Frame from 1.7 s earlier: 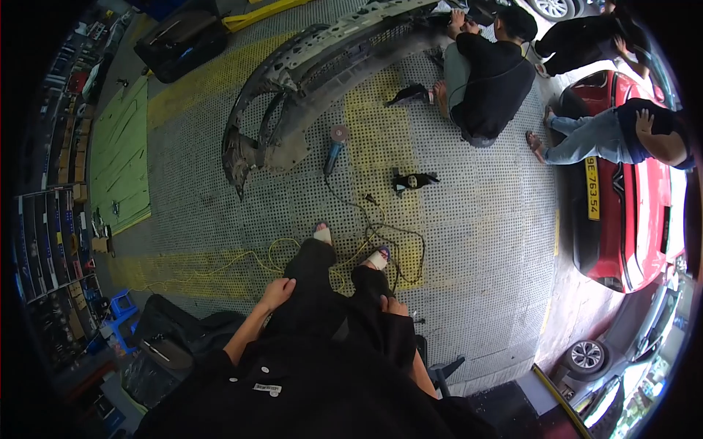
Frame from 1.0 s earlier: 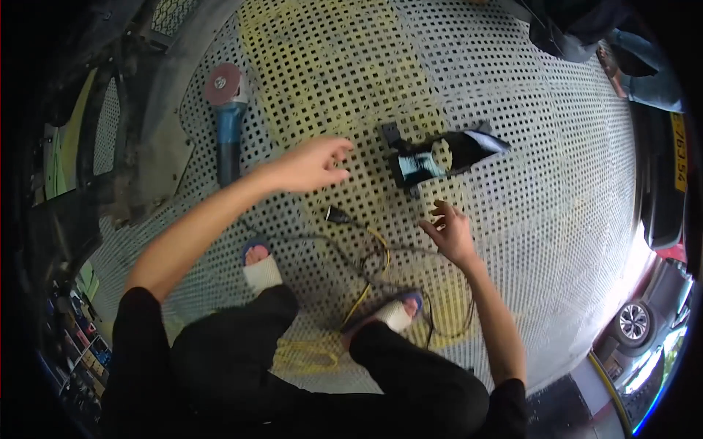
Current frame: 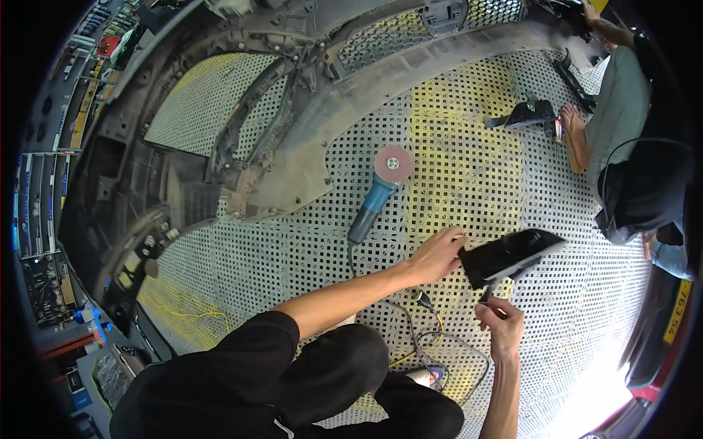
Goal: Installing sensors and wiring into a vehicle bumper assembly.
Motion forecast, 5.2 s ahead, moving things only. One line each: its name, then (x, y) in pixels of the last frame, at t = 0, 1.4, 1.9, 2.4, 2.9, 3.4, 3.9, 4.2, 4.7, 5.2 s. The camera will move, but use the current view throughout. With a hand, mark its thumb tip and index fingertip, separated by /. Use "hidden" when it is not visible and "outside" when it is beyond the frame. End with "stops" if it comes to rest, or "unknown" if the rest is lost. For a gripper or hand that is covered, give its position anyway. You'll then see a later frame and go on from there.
glossy black fog lamp housing: (507, 256) (271, 130) (296, 105) (298, 105) (283, 122) (272, 131) (255, 143) (262, 135) (257, 135) (259, 129)
black plastic trim bracket with prongs: (573, 80) (577, 86) (570, 87) (549, 80) (565, 78) (545, 71) stops
left hand: (456, 261)/(464, 244) (241, 204)/(243, 221) (268, 172)/(267, 185) (269, 171)/(267, 181) (262, 194)/(260, 204) (290, 190)/(297, 197) (287, 177)/(292, 188) (293, 170)/(299, 182) (289, 167)/(292, 176) (283, 169)/(284, 179)
right hand: (480, 309)/(483, 304) (553, 86)/(562, 80) (553, 81)/(554, 77) (553, 83)/(555, 76) (565, 76)/(570, 78) (479, 58)/(479, 55) (333, 204)/(334, 201) (312, 191)/(314, 188) (326, 157)/(327, 155) (325, 99)/(328, 87)

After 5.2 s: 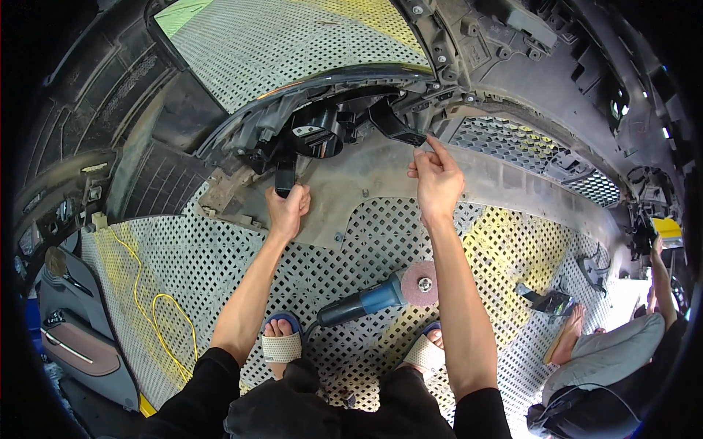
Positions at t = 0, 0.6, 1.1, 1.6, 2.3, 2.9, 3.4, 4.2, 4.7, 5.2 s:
left hand: (305, 186)/(298, 199) (304, 179)/(302, 196) (305, 180)/(290, 203) (306, 178)/(282, 193) (305, 189)/(286, 188) (299, 194)/(296, 192) (302, 199)/(299, 195) (298, 198)/(297, 198) (304, 191)/(297, 187) (297, 179)/(294, 179)
right hand: (420, 153)/(431, 139) (423, 152)/(428, 146) (421, 154)/(425, 148) (420, 153)/(425, 147) (401, 171)/(406, 166) (263, 184)/(265, 171) (266, 172)/(280, 161) (262, 166)/(273, 159) (262, 153)/(269, 161) (262, 146)/(259, 161)

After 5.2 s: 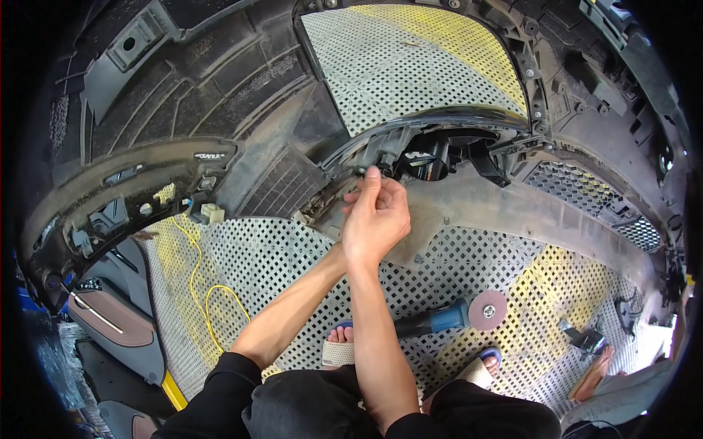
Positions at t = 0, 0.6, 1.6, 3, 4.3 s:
glossy black fog lamp housing: (429, 156) (432, 157) (422, 154) (388, 188) (428, 151)
left hand: (393, 200)/(386, 199) (373, 198)/(369, 196) (394, 209)/(385, 203) (381, 197)/(381, 189) (381, 197)/(385, 184)
right hand: (380, 170)/(370, 182) (383, 171)/(368, 185) (373, 173)/(372, 185) (396, 207)/(398, 201) (413, 183)/(416, 181)

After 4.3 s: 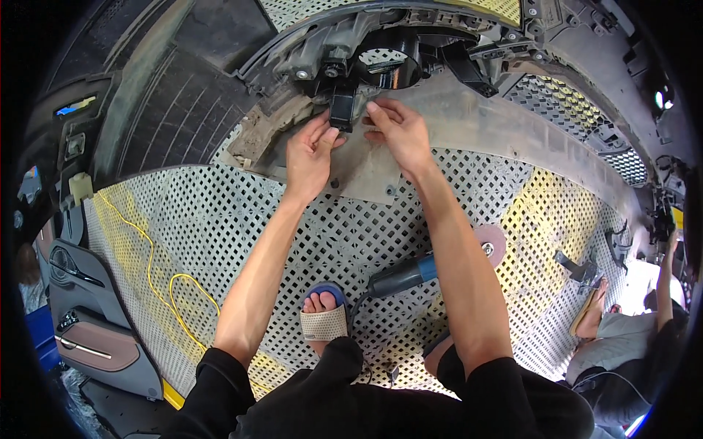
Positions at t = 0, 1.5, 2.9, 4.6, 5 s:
glossy black fog lamp housing: (387, 66) (388, 61) (388, 62) (364, 66) (293, 69)
left hand: (334, 127)/(336, 112) (334, 130)/(336, 116) (334, 130)/(338, 113) (333, 130)/(330, 128) (302, 124)/(289, 115)
right hand: (372, 104)/(375, 104) (342, 121)/(368, 100) (353, 122)/(372, 99) (346, 138)/(366, 103) (527, 298)/(522, 277)

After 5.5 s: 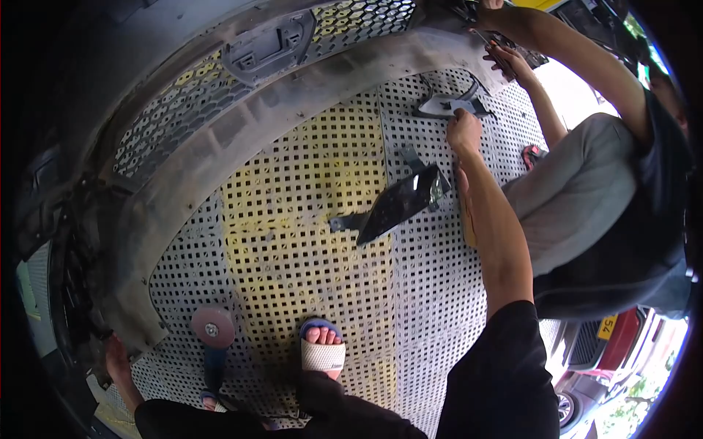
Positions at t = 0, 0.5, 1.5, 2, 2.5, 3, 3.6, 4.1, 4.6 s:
glossy black fog lamp housing: (77, 274) (83, 270) (84, 284) (102, 311) (105, 314) (106, 314) (106, 313) (104, 317) (105, 319)
small dark screw: hidden hidden (152, 342) (128, 335) (115, 330) stops
left hand: (108, 341)/(109, 332) (118, 353)/(116, 343) (110, 333)/(116, 328) (112, 329)/(117, 320) (111, 329)/(116, 321) (112, 329)/(114, 321) (111, 328)/(115, 319) (102, 328)/(112, 321) (100, 323)/(111, 323)
right hand: (455, 119)/(456, 116) (457, 104)/(463, 106) (160, 349)/(153, 339) (123, 340)/(126, 335) (118, 337)/(121, 330) (116, 335)/(120, 331) (116, 329)/(120, 330) (117, 333)/(120, 332) (118, 336)/(115, 333)

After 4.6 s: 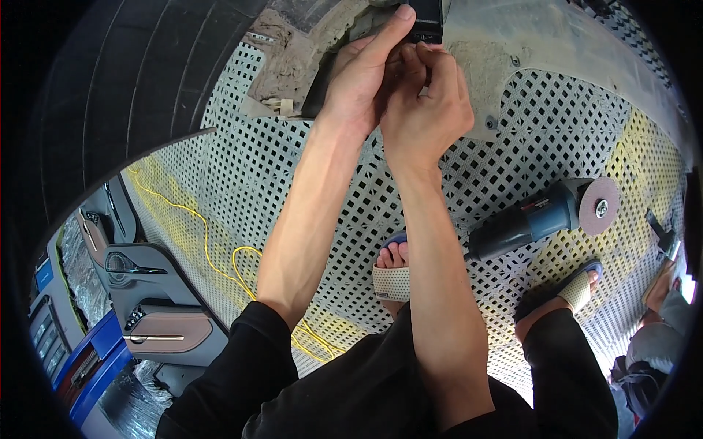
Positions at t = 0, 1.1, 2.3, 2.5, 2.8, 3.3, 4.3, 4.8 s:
small dark screw: (422, 42) (423, 45) (421, 44) (420, 44) hidden hidden (462, 38) (456, 34)
left hand: (405, 10)/(424, 35) (403, 10)/(414, 46) (408, 4)/(425, 43) (402, 4)/(413, 46) (416, 1)/(434, 45) (403, 7)/(410, 45) (417, 12)/(432, 51) (414, 44)/(420, 36)
right hand: (414, 60)/(419, 51) (440, 45)/(399, 52) (434, 45)/(408, 57) (435, 43)/(407, 57) (429, 38)/(400, 58) (436, 45)/(406, 45) (468, 46)/(457, 45) (464, 39)/(451, 35)

